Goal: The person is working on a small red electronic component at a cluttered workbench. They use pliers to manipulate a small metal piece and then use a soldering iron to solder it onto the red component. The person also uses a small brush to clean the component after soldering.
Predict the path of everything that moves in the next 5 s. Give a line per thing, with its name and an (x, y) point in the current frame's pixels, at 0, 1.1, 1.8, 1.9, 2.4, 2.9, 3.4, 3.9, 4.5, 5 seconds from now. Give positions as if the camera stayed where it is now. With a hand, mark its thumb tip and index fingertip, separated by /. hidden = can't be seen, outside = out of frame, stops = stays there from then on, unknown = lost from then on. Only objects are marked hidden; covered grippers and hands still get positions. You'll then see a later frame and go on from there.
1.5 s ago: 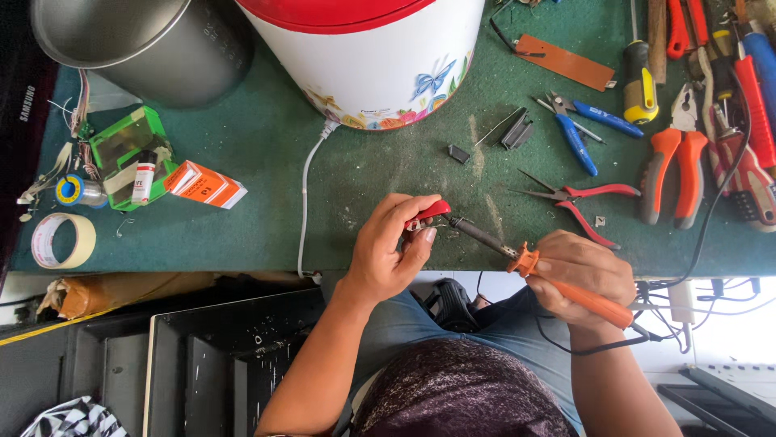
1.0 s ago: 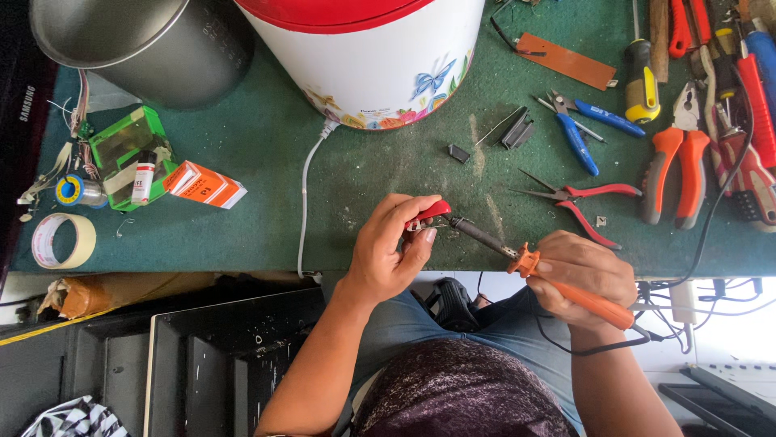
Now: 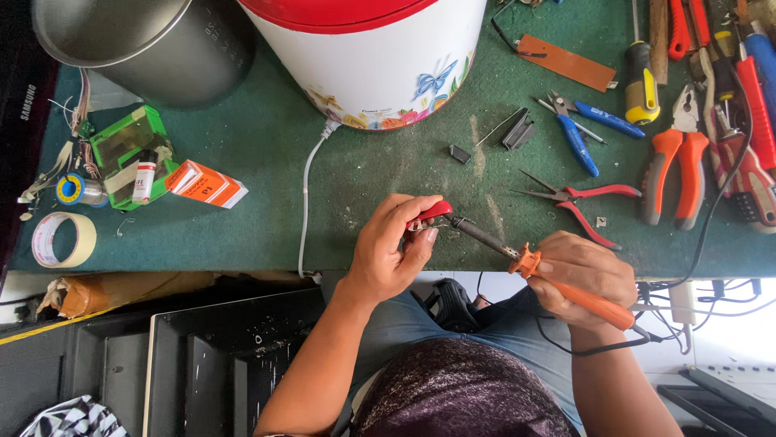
orange soldering iron: (546, 274) (546, 276) (546, 277) (545, 277) (546, 277) (546, 277) (546, 277) (546, 278) (565, 279) (564, 278)
right hand: (531, 278)/(540, 270) (535, 282)/(541, 272) (535, 286)/(541, 275) (534, 286)/(541, 275) (535, 287)/(539, 273) (534, 286)/(540, 275) (533, 283)/(540, 273) (539, 287)/(543, 275) (563, 285)/(563, 272) (560, 284)/(563, 272)

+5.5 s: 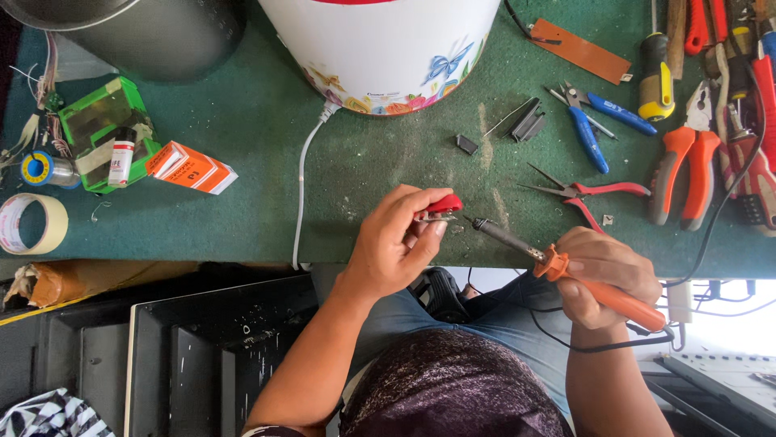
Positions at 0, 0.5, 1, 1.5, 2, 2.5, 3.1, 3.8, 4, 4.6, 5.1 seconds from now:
orange soldering iron: (571, 274) (581, 252) (539, 205) (550, 211) (552, 211) (549, 215) (553, 221) outside outside outside hidden
small red and metal stapler-like component: (439, 208) (431, 203) (467, 228) (480, 237) (478, 234) (477, 237) (473, 236) (445, 210) (436, 217) (425, 203) (428, 203)
left hand: (437, 224)/(447, 193) (436, 210)/(451, 185) (478, 231)/(480, 215) (490, 245)/(491, 219) (479, 238)/(481, 217) (476, 241)/(484, 225) (466, 236)/(470, 224) (446, 218)/(448, 201) (436, 219)/(438, 210) (427, 203)/(429, 197) (435, 203)/(432, 191)
right hand: (567, 279)/(571, 268) (574, 259)/(580, 244) (489, 242)/(526, 206) (506, 242)/(541, 213) (506, 239)/(543, 212) (498, 248)/(537, 222) (499, 253)/(541, 229) (761, 113)/outside outside outside (595, 47)/(595, 37)

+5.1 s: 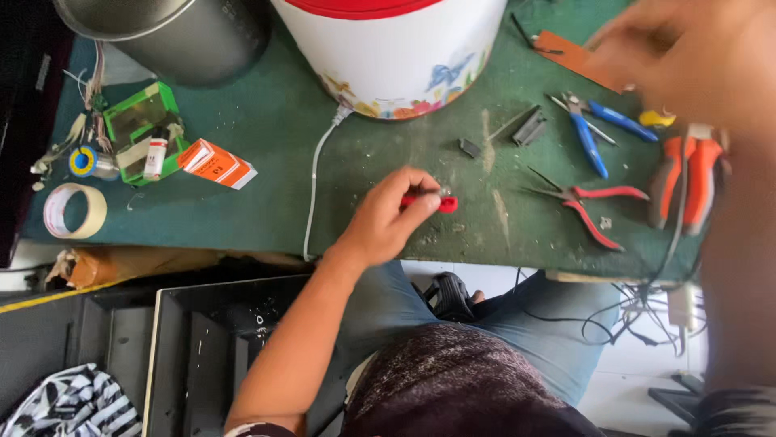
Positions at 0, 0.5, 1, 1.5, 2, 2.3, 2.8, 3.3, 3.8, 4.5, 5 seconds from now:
small red and metal stapler-like component: (430, 202) (431, 198) (412, 220) (419, 248) (420, 250) (419, 251) (418, 252) (417, 250) (427, 246) (457, 266) (496, 316)
small metal piece: hidden hidden hidden (464, 222) (449, 239) (448, 241) (447, 243) (452, 241) hidden hidden hidden
left hand: (436, 201)/(435, 190) (443, 190)/(435, 196) (408, 207)/(404, 200) (423, 248)/(419, 239) (428, 255)/(423, 246) (427, 256)/(421, 247) (427, 256)/(423, 249) (422, 253)/(418, 243) (430, 247)/(426, 236) (461, 267)/(462, 249) (490, 323)/(493, 299)
right hand: (597, 54)/(598, 44) (505, 223)/(504, 213) (457, 190)/(456, 175) (471, 217)/(470, 209) (450, 247)/(451, 239) (450, 246)/(452, 240) (447, 246)/(449, 244) (452, 256)/(451, 239) (456, 255)/(452, 254) (494, 271)/(482, 271) (520, 309)/(531, 295)

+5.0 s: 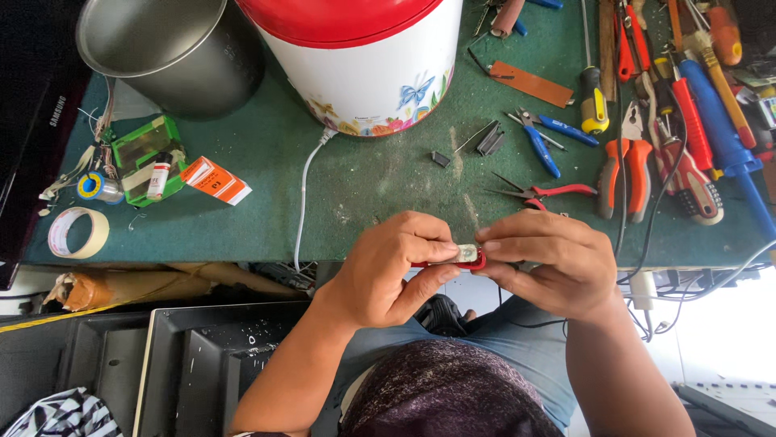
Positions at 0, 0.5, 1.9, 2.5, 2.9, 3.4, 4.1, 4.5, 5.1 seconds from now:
small red and metal stapler-like component: (453, 256) (456, 256) (405, 208) stops
small metal piece: hidden hidden (472, 210) (468, 206) (471, 210) (473, 215) (467, 231) (456, 239) (418, 252)
left hand: (452, 268)/(453, 250) (454, 268)/(453, 257) (411, 214)/(402, 201) (412, 214)/(404, 201) (415, 214)/(406, 197) (465, 236)/(465, 228) (461, 237)/(459, 223) (451, 249)/(448, 234) (417, 255)/(416, 246)
right hand: (480, 265)/(486, 248) (478, 253)/(475, 244) (476, 218)/(474, 206) (465, 199)/(465, 196) (464, 206)/(460, 200) (487, 223)/(480, 212) (479, 237)/(475, 215) (463, 244)/(465, 230) (541, 224)/(562, 217)

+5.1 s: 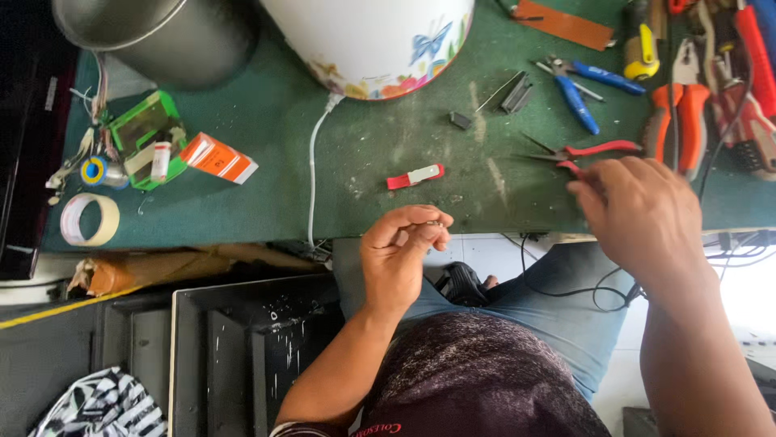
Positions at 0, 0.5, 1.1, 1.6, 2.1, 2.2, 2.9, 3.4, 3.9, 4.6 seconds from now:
red needle-nose pliers: (567, 157) (563, 238) (497, 294) (502, 290) (509, 282) (512, 282) (539, 284) (542, 282) (521, 289) (522, 295)
small metal piece: (436, 227) (444, 238) (460, 244) (461, 244) (466, 254) (468, 254) (471, 282) (469, 272) (476, 267) (478, 271)
left hand: (436, 230)/(434, 220) (438, 242)/(437, 238) (458, 250)/(450, 240) (461, 255)/(454, 246) (463, 260)/(461, 247) (464, 264)/(462, 248) (469, 284)/(471, 279) (466, 276)/(468, 270) (472, 274)/(468, 264) (477, 280)/(474, 268)
right hand: (572, 188)/(596, 179) (572, 256)/(557, 266) (505, 302)/(506, 340) (505, 295)/(516, 334) (503, 297)/(507, 326) (506, 298)/(514, 326) (532, 313)/(549, 302) (538, 312)/(529, 303) (519, 308)/(510, 338) (519, 311)/(530, 349)

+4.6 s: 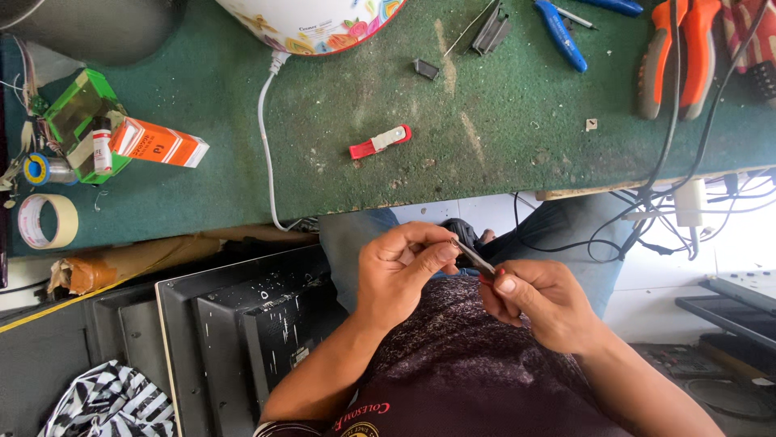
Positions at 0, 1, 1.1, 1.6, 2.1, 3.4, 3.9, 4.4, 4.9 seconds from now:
red needle-nose pliers: (493, 272) (502, 279) (503, 272) (517, 268) (516, 272) (519, 277) stops
small metal piece: (453, 242) (457, 264) (456, 256) (449, 262) (462, 279) (468, 286) (469, 289) stops
left hand: (452, 252)/(449, 238) (449, 266)/(450, 263) (450, 265)/(451, 252) (446, 269)/(448, 260) (456, 286)/(461, 278) (460, 290)/(464, 284) (462, 292)/(466, 289) stops
right hand: (499, 280)/(513, 318) (507, 287)/(531, 315) (504, 282)/(528, 312) (515, 291)/(514, 277) (512, 289)/(529, 272) (514, 295)/(533, 279) (516, 298)/(535, 280) (517, 300)/(538, 283) (521, 301)/(541, 284)

